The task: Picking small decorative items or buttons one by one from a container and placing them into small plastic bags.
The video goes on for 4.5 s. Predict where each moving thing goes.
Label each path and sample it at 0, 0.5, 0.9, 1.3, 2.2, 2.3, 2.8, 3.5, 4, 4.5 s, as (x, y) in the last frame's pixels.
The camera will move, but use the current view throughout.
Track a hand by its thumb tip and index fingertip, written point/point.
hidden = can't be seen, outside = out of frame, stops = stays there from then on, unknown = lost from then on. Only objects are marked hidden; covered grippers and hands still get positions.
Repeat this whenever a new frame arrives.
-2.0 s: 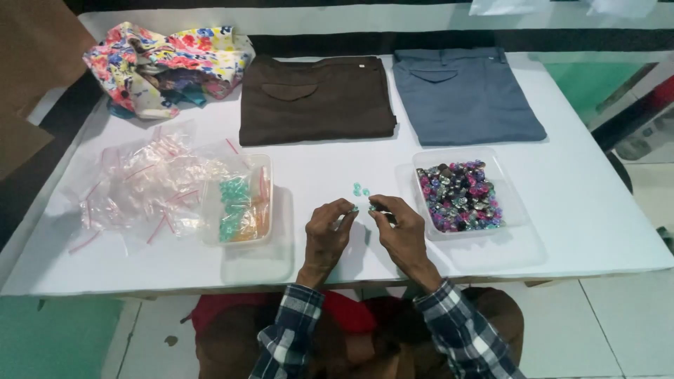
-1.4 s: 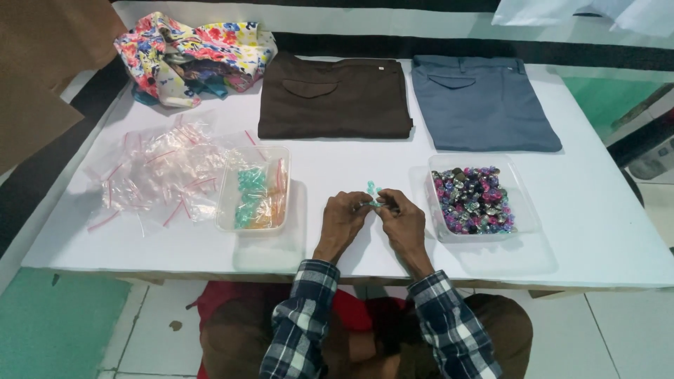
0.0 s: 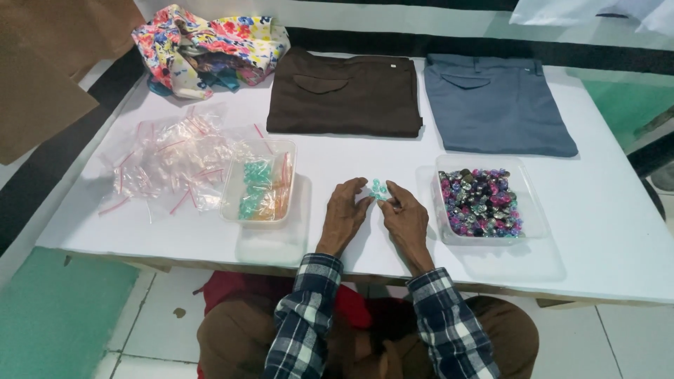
left hand: (370, 200)/(365, 182) (375, 201)/(366, 184) (371, 202)/(366, 184) (372, 203)/(370, 189) (467, 202)/(470, 205) (462, 198)/(464, 202) (461, 198)/(462, 203) (481, 195)/(489, 192) (481, 193)/(491, 179) (371, 219)/(374, 212)
right hand: (382, 203)/(390, 182) (382, 204)/(389, 182) (386, 204)/(392, 181) (390, 205)/(393, 187) (497, 219)/(485, 212) (493, 221)/(488, 213) (510, 207)/(504, 198) (506, 205)/(501, 191) (491, 193)/(490, 178) (388, 222)/(390, 216)

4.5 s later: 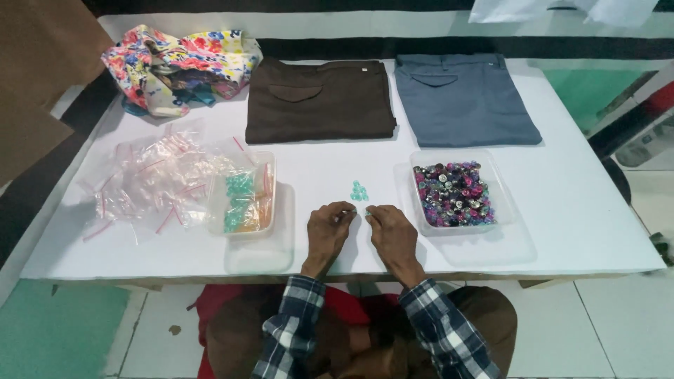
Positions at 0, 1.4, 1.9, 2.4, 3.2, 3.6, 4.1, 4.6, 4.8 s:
left hand: (351, 214)/(353, 207) (351, 199)/(346, 184) (358, 204)/(349, 186) (356, 202)/(351, 188) (433, 179)/(434, 173) (435, 174)/(436, 168) (454, 175)/(462, 169) (352, 215)/(349, 214) (352, 206)/(348, 203)
right hand: (367, 215)/(369, 210) (364, 200)/(369, 185) (364, 204)/(374, 187) (368, 205)/(371, 192) (493, 187)/(488, 183) (489, 182)/(488, 174) (465, 179)/(464, 164) (360, 219)/(363, 212) (358, 210)/(362, 196)

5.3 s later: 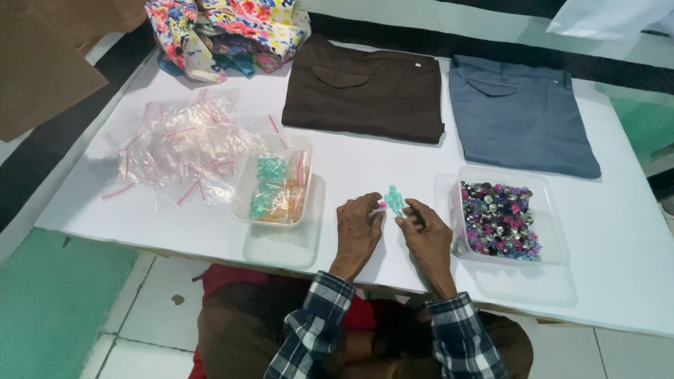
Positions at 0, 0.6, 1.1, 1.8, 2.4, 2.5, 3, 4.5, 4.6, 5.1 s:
left hand: (381, 214)/(380, 198) (405, 217)/(408, 209) (510, 217)/(518, 201) (395, 231)/(389, 214) (395, 211)/(387, 189) (392, 210)/(387, 189) (391, 216)/(383, 191) (181, 232)/(177, 223) (181, 215)/(181, 200) (196, 200)/(194, 188)
right hand: (398, 219)/(408, 201) (406, 220)/(405, 202) (508, 212)/(514, 199) (421, 245)/(417, 238) (401, 212)/(404, 202) (401, 210)/(403, 199) (398, 211)/(404, 198) (210, 264)/(201, 245) (195, 246)/(188, 223) (195, 234)/(187, 202)

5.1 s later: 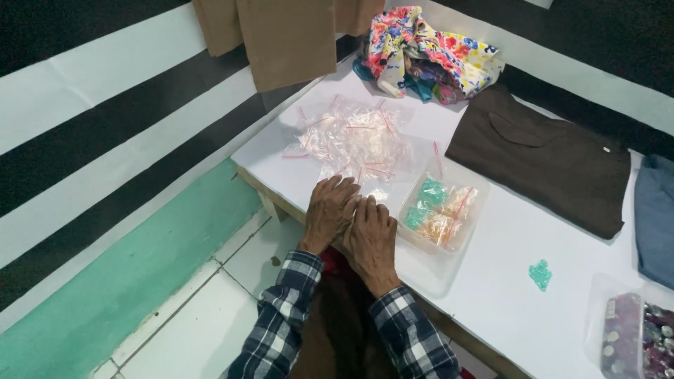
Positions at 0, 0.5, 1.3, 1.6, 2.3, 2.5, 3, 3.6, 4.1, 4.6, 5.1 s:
small clear zip bag with red seal: (371, 193) (365, 217) (514, 304) (562, 324) (585, 291) (587, 304) (587, 315) (591, 287) (563, 262) stops
bunch of teal buttons: (540, 275) (540, 275) (540, 275) (540, 275) (540, 275) (540, 275) (540, 275) (540, 275) (545, 275) (542, 274) (573, 287)
left hand: (360, 198)/(360, 187) (359, 196)/(361, 185) (497, 303)/(494, 287) (554, 331)/(537, 304) (583, 303)/(571, 296) (600, 320)/(588, 307) (575, 312)/(583, 313) (580, 270)/(586, 268) (551, 253)/(561, 249) (553, 249)/(563, 247) (554, 245)/(557, 242)
right hand: (354, 228)/(361, 198) (359, 254)/(355, 237) (556, 294)/(544, 284) (606, 314)/(593, 302) (566, 312)/(581, 302) (589, 318)/(590, 306) (599, 324)/(598, 313) (609, 298)/(591, 288) (556, 292)/(558, 274) (560, 294)/(558, 284) (611, 278)/(617, 267)

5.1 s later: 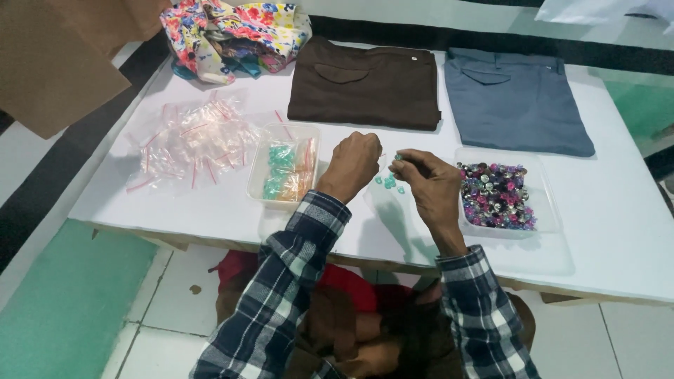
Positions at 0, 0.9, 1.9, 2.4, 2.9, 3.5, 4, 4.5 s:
small clear zip bag with red seal: (381, 165) (379, 174) (371, 168) (372, 172) (383, 176) (384, 175) (377, 179) (380, 187)
bunch of teal buttons: (390, 182) (390, 182) (390, 182) (379, 187) (379, 187) (379, 187) (379, 187) (375, 202)
left hand: (369, 156)/(372, 153) (375, 158)/(384, 158) (367, 156)/(374, 157) (367, 160)/(373, 158) (376, 156)/(378, 159) (381, 158)/(383, 158) (378, 162)/(386, 163) (377, 160)/(381, 162)
right hand: (394, 163)/(395, 152) (389, 172)/(381, 165) (402, 187)/(399, 175) (402, 181)/(403, 172) (389, 163)/(391, 151) (390, 175)/(386, 157) (385, 174)/(382, 172) (392, 181)/(387, 175)

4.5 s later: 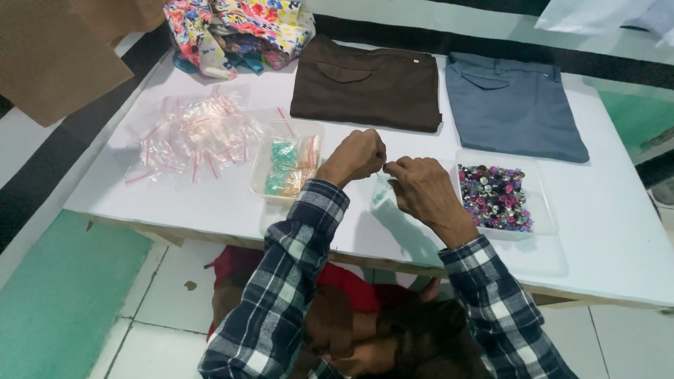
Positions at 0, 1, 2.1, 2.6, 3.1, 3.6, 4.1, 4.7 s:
small clear zip bag with red seal: (381, 184) (375, 176) (362, 170) (366, 179) (371, 179) (368, 176) (354, 177) (361, 188)
bunch of teal buttons: (379, 197) (377, 188) (370, 180) (366, 189) (369, 190) (363, 185) (348, 188) (351, 197)
left hand: (378, 157)/(382, 160) (364, 150)/(368, 156) (350, 145)/(359, 144) (357, 153)/(362, 155) (363, 154)/(368, 156) (357, 152)/(364, 152) (345, 154)/(350, 154) (363, 162)/(371, 164)
right hand: (394, 179)/(389, 173) (406, 185)/(395, 177) (395, 179)/(395, 165) (396, 174)/(397, 166) (377, 167)/(374, 151) (387, 155)/(384, 148) (379, 173)/(380, 165) (373, 179)/(369, 176)

